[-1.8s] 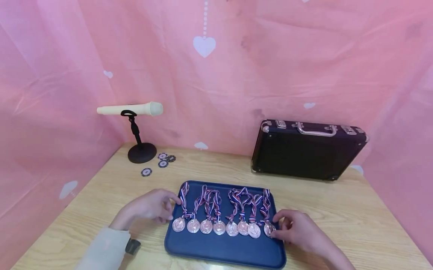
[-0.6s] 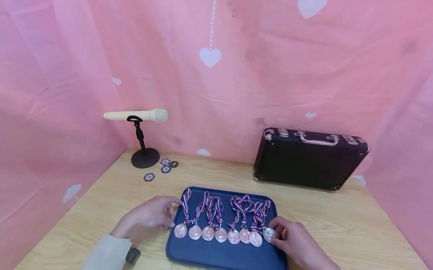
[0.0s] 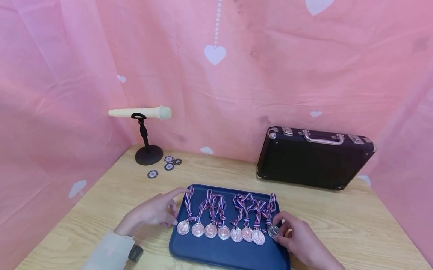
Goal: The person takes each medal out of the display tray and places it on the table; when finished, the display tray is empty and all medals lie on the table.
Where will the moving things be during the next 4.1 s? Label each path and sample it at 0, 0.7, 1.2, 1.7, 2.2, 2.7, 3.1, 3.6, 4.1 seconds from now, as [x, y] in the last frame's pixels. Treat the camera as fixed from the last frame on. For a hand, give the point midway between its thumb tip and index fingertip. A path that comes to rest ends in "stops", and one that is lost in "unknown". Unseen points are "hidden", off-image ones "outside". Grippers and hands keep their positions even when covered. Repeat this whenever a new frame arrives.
medal with striped ribbon: [273, 231] [277, 214] [294, 204] [293, 225] stops
left hand: [190, 209] [188, 212] [188, 213] [188, 215] [186, 218] stops
right hand: [280, 231] [286, 213] [302, 204] [301, 227] [303, 230] [299, 222] [269, 238] [265, 239] [264, 237]

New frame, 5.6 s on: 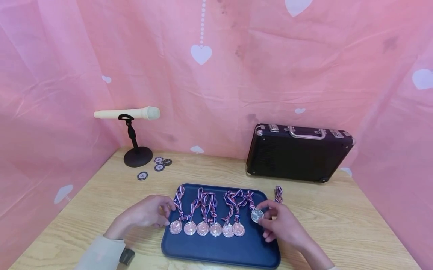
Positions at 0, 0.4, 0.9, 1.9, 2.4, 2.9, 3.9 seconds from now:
medal with striped ribbon: [257, 216] [261, 209] [275, 197] [298, 208] [298, 217] stops
right hand: [264, 216] [268, 208] [281, 197] [306, 208] [303, 218] [304, 220] [303, 223]

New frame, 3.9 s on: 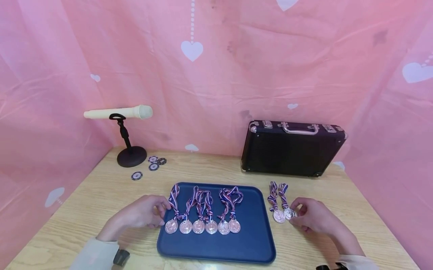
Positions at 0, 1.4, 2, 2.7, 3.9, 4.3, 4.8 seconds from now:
medal with striped ribbon: [234, 226] [235, 224] [238, 222] [241, 219] [256, 194] [280, 183] [300, 181]
right hand: [298, 217] [242, 227] [246, 224] [247, 220] [264, 194] [287, 183] [306, 182]

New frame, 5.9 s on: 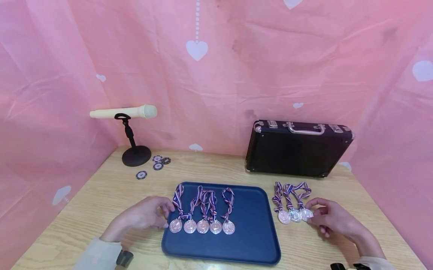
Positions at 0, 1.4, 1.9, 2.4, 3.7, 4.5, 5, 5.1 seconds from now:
medal with striped ribbon: [229, 227] [229, 227] [229, 227] [229, 227] [239, 224] [244, 213] [252, 204] [255, 203]
right hand: [314, 215] [317, 215] [285, 200] [241, 222] [245, 225] [249, 214] [257, 203] [259, 201]

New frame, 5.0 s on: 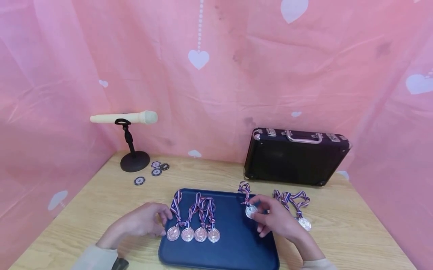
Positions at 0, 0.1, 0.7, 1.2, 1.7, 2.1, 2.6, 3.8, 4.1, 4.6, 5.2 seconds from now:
medal with striped ribbon: [251, 211] [253, 210] [269, 204] [295, 205] [320, 208] [319, 215] [316, 221] [318, 226] stops
right hand: [255, 210] [257, 208] [274, 204] [300, 205] [325, 208] [325, 215] [320, 221] [325, 223] [322, 213] [271, 205] [225, 228]

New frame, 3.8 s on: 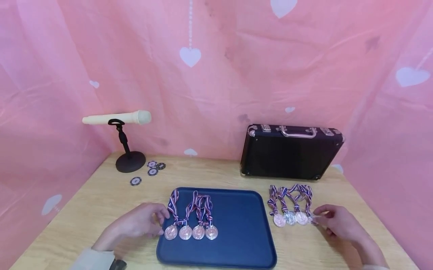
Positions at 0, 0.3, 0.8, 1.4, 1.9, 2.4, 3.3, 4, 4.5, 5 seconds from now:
medal with striped ribbon: [211, 232] [211, 232] [211, 232] [211, 232] [212, 230] [220, 226] [229, 213] [242, 207] [257, 203] [290, 195]
right hand: [321, 216] [318, 207] [268, 200] [223, 225] [218, 231] [226, 228] [234, 213] [248, 206] [263, 203] [294, 195]

